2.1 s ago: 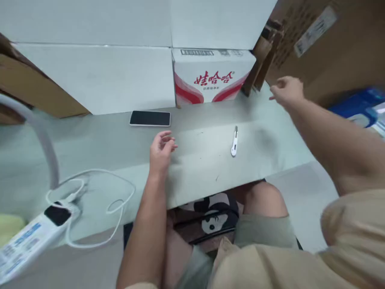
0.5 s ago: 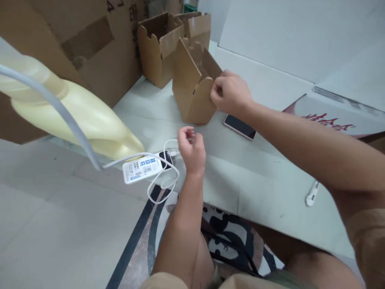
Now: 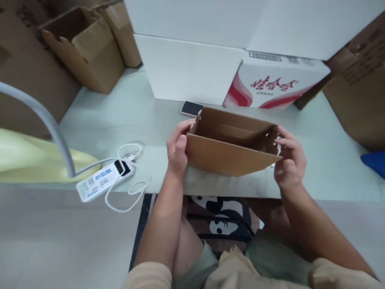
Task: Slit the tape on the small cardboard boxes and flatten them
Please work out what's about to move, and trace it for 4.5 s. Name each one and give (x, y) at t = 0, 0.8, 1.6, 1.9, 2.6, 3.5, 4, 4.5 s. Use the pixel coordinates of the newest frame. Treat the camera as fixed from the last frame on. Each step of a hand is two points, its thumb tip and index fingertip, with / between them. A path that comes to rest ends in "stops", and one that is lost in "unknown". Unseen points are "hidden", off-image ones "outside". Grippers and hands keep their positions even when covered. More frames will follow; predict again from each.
small brown cardboard box: (233, 144) (260, 140) (234, 133) (240, 119) (260, 134) (244, 142) (244, 140) (241, 139)
white utility knife: (276, 155) (276, 155) (276, 155) (276, 155) (276, 155) (280, 142) (315, 182) (302, 176)
left hand: (182, 134)/(194, 124) (241, 141)/(237, 117) (211, 128)/(217, 121) (217, 131)/(219, 127) (238, 136)/(228, 132) (248, 144)/(257, 136) (251, 144)/(258, 134) (249, 145)/(255, 139)
right hand: (285, 160)/(270, 140) (292, 156)/(318, 130) (298, 148)/(290, 132) (286, 158)/(292, 130) (282, 157)/(277, 144) (283, 154)/(274, 148) (316, 181)/(306, 180) (309, 183)/(299, 182)

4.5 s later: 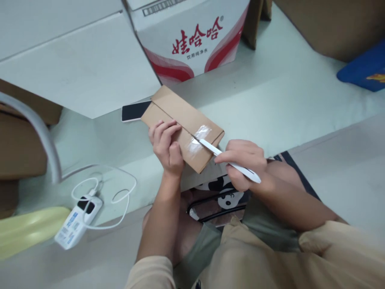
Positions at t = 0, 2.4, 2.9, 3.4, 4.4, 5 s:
small brown cardboard box: (182, 128) (194, 119) (186, 135) (181, 121) outside hidden
white utility knife: (227, 158) hidden hidden hidden (219, 112) (219, 112)
left hand: (175, 141)/(184, 129) (158, 135)/(157, 136) unknown
right hand: (231, 166)/(220, 170) (236, 115)/(232, 124) (248, 111)/(240, 116) (230, 121)/(225, 127) (277, 22)/(284, 22) (163, 146)/(168, 148)

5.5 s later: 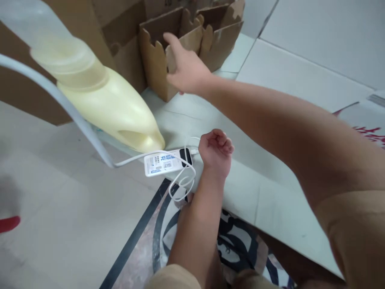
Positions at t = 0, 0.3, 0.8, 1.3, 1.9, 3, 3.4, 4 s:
small brown cardboard box: (165, 55) (182, 63) (300, 178) (290, 194) (297, 206) (295, 163) (288, 176) (275, 172)
left hand: (214, 134)/(220, 136) (211, 129)/(219, 135) (287, 150)/(289, 140) (339, 178)/(328, 179) outside/(353, 202) (313, 223)/(297, 219) outside/(383, 237) outside/(382, 203)
right hand: (175, 78)/(165, 43) (193, 77)/(204, 68) (370, 216)/(373, 204) outside outside outside outside (327, 212)/(323, 202)

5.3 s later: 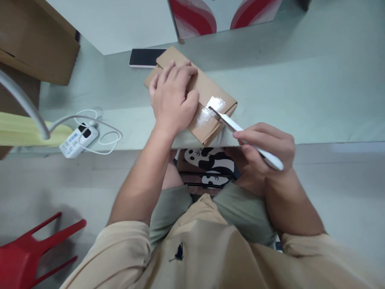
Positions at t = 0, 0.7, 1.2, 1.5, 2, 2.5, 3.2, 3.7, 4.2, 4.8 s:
small brown cardboard box: (192, 96) (193, 97) (193, 98) (193, 100) (195, 100) (170, 110) (192, 100) (202, 102) (187, 111) (199, 82)
white utility knife: (247, 138) (249, 141) (244, 138) (242, 135) (257, 101) (248, 100) stops
left hand: (193, 94)/(201, 78) (196, 93)/(198, 78) (197, 98)/(201, 78) (199, 96)/(200, 78) (189, 100)/(186, 93) (137, 141)/(144, 127) (148, 107)/(149, 114) (149, 118)/(145, 118) (142, 106)/(145, 114) (136, 80)/(149, 82)
right hand: (242, 146)/(228, 141) (245, 144)/(230, 140) (238, 140)/(223, 136) (243, 139)/(229, 133) (232, 119)/(247, 99) (217, 134)/(207, 121) (218, 126)/(242, 88) (252, 114)/(242, 107) (264, 106)/(263, 91) (251, 96)/(243, 101)

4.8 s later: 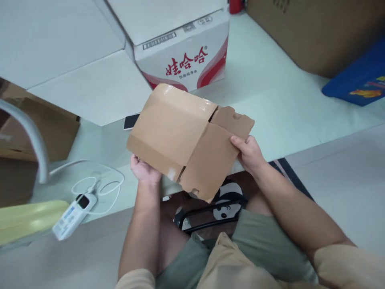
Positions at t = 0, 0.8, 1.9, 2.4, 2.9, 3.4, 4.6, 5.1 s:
small brown cardboard box: (188, 140) (264, 29) hidden hidden (228, 56) stops
small brown cardboard box: (42, 128) (42, 128) (42, 128) (95, 127) (191, 146) (186, 143) (184, 150) (169, 142)
left hand: (137, 146)/(147, 142) (129, 149)/(134, 152) (80, 180)/(75, 184) (66, 193)/(70, 192) (90, 181)/(110, 153) (116, 157)/(119, 136) (138, 151)/(127, 137) (116, 149)/(121, 143)
right hand: (230, 136)/(227, 137) (278, 47)/(280, 48) (23, 162)/outside (58, 144)/(64, 134) (182, 151)/(186, 119) (199, 132)/(201, 125) (202, 142)/(193, 143) (199, 139)/(196, 141)

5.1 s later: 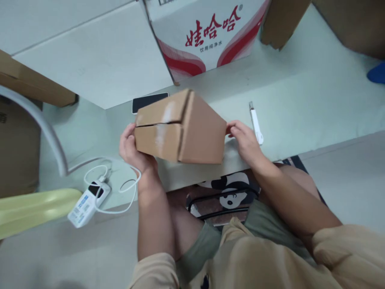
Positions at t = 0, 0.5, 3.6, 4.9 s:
small brown cardboard box: (180, 128) (202, 95) (196, 122) (204, 103)
white utility knife: (256, 124) (256, 124) (307, 135) hidden
right hand: (231, 126)/(222, 129) (232, 151)/(222, 125) (275, 144)/(269, 134) (230, 133)/(241, 116)

